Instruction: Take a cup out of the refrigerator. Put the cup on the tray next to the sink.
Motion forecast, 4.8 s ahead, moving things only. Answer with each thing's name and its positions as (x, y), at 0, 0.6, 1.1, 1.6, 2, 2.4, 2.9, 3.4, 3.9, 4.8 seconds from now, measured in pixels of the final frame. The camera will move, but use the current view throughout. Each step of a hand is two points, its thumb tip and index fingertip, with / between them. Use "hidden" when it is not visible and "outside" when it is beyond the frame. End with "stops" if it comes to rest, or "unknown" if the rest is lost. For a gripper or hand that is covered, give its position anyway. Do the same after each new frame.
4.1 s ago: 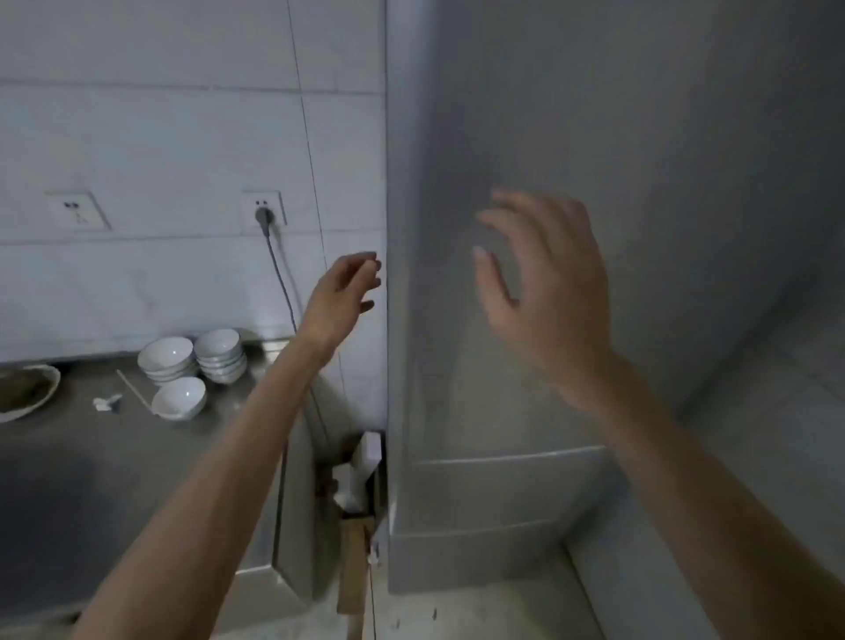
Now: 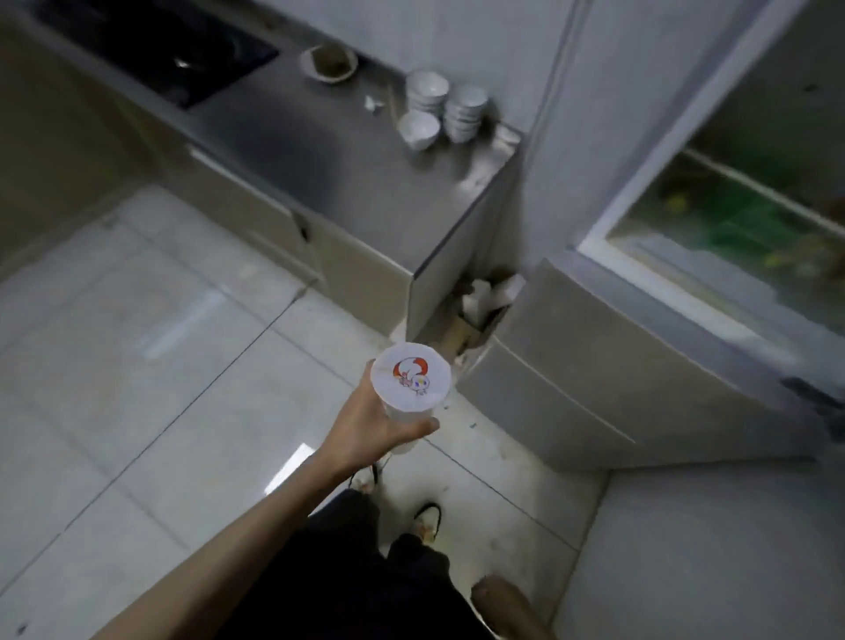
clear plastic cup with white cartoon lid: (409, 387) outside outside outside outside outside outside outside outside outside
left hand: (428, 424)/(410, 382) outside outside outside outside outside outside outside outside outside

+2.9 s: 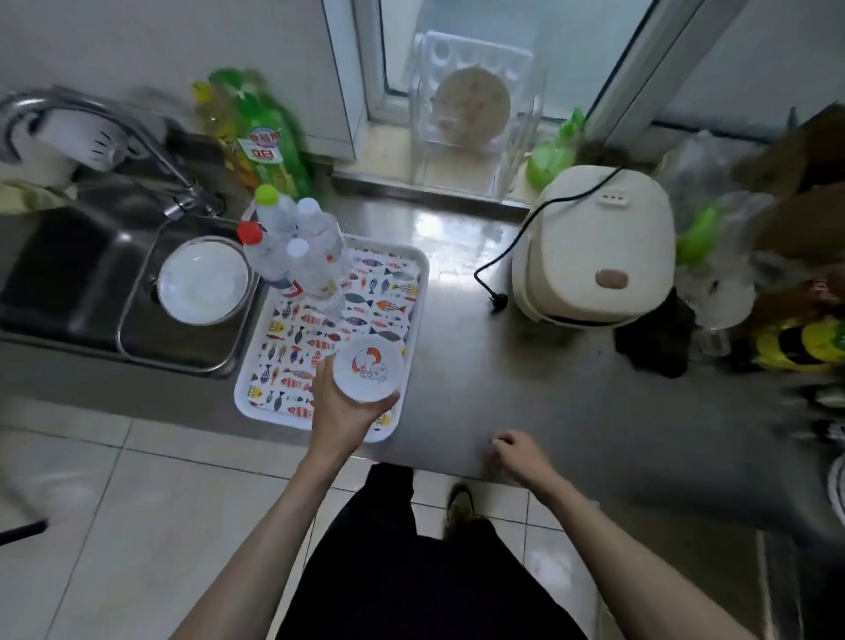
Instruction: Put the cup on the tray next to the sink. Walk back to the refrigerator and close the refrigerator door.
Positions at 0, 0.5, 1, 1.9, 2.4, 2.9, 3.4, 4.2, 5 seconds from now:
clear plastic cup with white cartoon lid: (368, 371) (376, 231) (363, 228) (331, 230) hidden hidden hidden hidden hidden
left hand: (396, 396)/(355, 357) (409, 252)/(369, 230) (394, 232)/(359, 243) (444, 491)/(428, 500) outside outside outside outside unknown
right hand: (499, 450)/(494, 461) (494, 459)/(491, 464) (480, 433)/(471, 435) (479, 631)/(474, 637) outside outside outside outside unknown

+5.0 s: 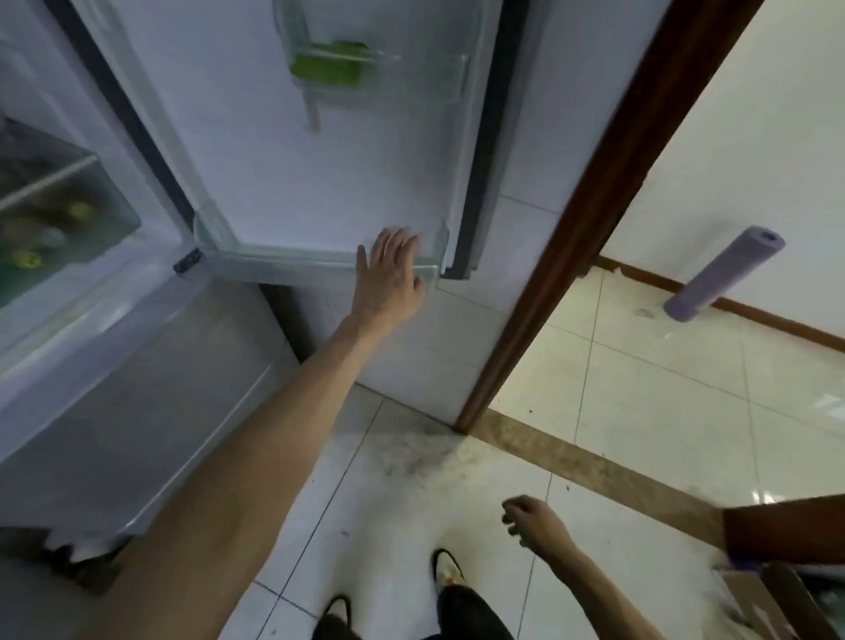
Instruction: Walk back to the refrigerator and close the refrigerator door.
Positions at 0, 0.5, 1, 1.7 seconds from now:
grey upper refrigerator door: (323, 112) (387, 63) outside outside
left hand: (419, 280)/(413, 240) (359, 346)/(358, 328) outside outside
right hand: (507, 511)/(500, 518) (554, 4)/outside outside unknown

